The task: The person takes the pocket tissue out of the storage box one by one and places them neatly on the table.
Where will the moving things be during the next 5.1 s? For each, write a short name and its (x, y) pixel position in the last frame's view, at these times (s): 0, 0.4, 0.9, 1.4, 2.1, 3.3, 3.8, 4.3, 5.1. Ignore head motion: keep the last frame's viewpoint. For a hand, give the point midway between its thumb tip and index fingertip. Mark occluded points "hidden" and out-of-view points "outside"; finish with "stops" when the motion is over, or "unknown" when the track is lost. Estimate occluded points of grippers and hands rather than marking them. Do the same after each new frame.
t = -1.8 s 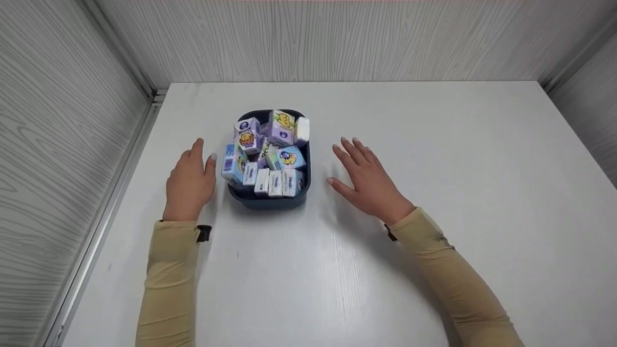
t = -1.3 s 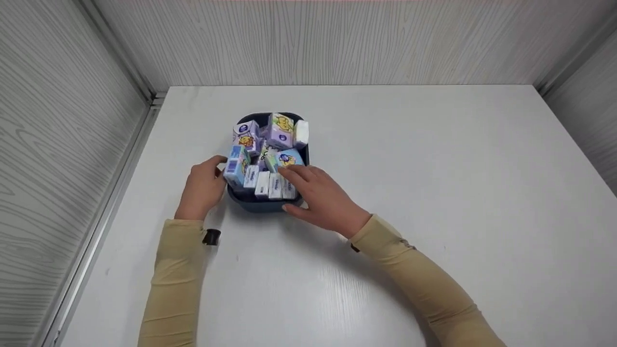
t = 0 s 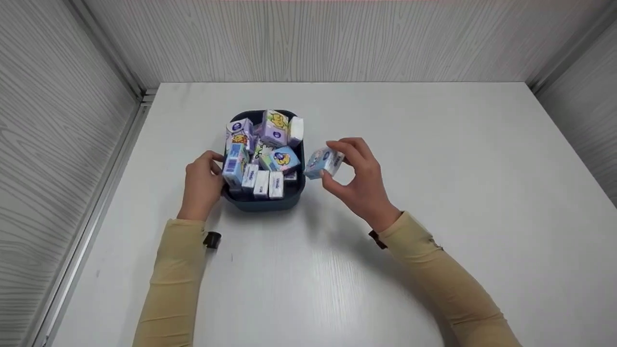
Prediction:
light blue tissue pack with white cartoon: (323, 163) (350, 176) (352, 197) (342, 187) (326, 153) (323, 135) stops
purple and cream tissue pack with yellow cartoon: (296, 130) (296, 130) (296, 130) (296, 130) (296, 130) (296, 130) (294, 131) (297, 130) (358, 122)
right hand: (320, 154) (348, 171) (350, 204) (340, 190) (326, 154) (298, 117) (284, 126) (290, 124) (360, 115)

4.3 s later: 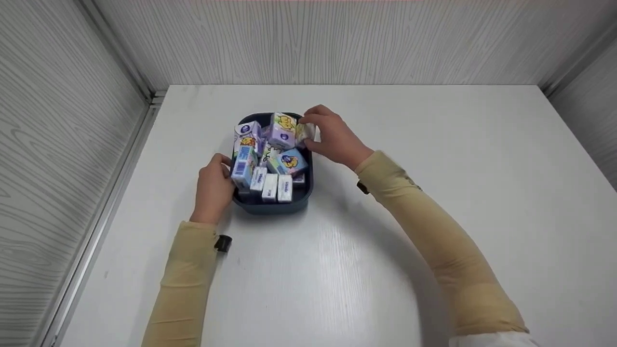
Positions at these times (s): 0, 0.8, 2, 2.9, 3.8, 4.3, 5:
purple and cream tissue pack with yellow cartoon: (306, 133) (367, 125) (377, 156) (366, 145) (352, 136) stops
right hand: (298, 127) (369, 118) (377, 161) (364, 148) (351, 139) (348, 140) (330, 139)

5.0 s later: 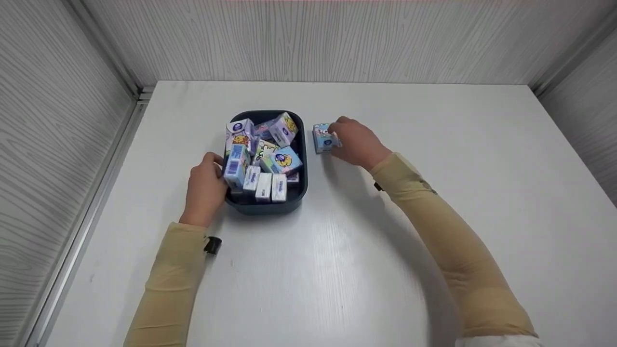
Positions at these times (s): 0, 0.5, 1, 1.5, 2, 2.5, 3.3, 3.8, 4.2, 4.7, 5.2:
purple tissue pack with yellow cartoon: (280, 187) (280, 187) (279, 189) (282, 188) (286, 185) (295, 179) (350, 154) (392, 156) (396, 168) (393, 182) (385, 161)
right hand: (325, 137) (273, 165) (269, 187) (271, 185) (277, 184) (288, 172) (350, 149) (391, 150) (396, 165) (392, 181) (382, 159)

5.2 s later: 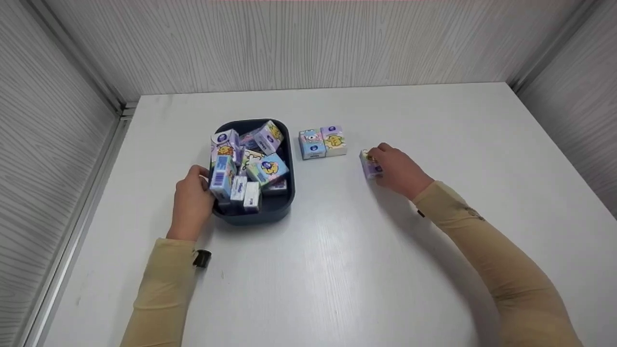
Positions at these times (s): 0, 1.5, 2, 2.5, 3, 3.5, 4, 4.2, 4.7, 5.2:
purple tissue pack with yellow cartoon: (371, 164) (352, 139) stops
right hand: (369, 162) (349, 135) (348, 135) (348, 137) (330, 132) (295, 146) (265, 166) (261, 168) stops

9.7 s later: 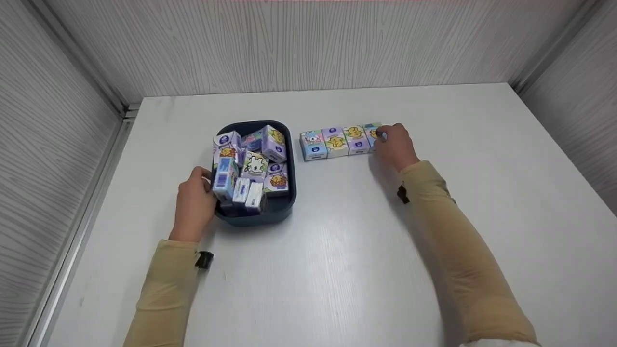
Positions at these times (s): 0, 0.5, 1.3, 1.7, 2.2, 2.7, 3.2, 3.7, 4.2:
purple tissue pack with yellow cartoon: (255, 197) (255, 197) (255, 197) (255, 197) (255, 197) (259, 196) (266, 193) (283, 190) (283, 191)
right hand: (374, 132) (372, 135) (334, 133) (284, 159) (253, 190) (254, 197) (255, 188) (276, 185) (279, 185)

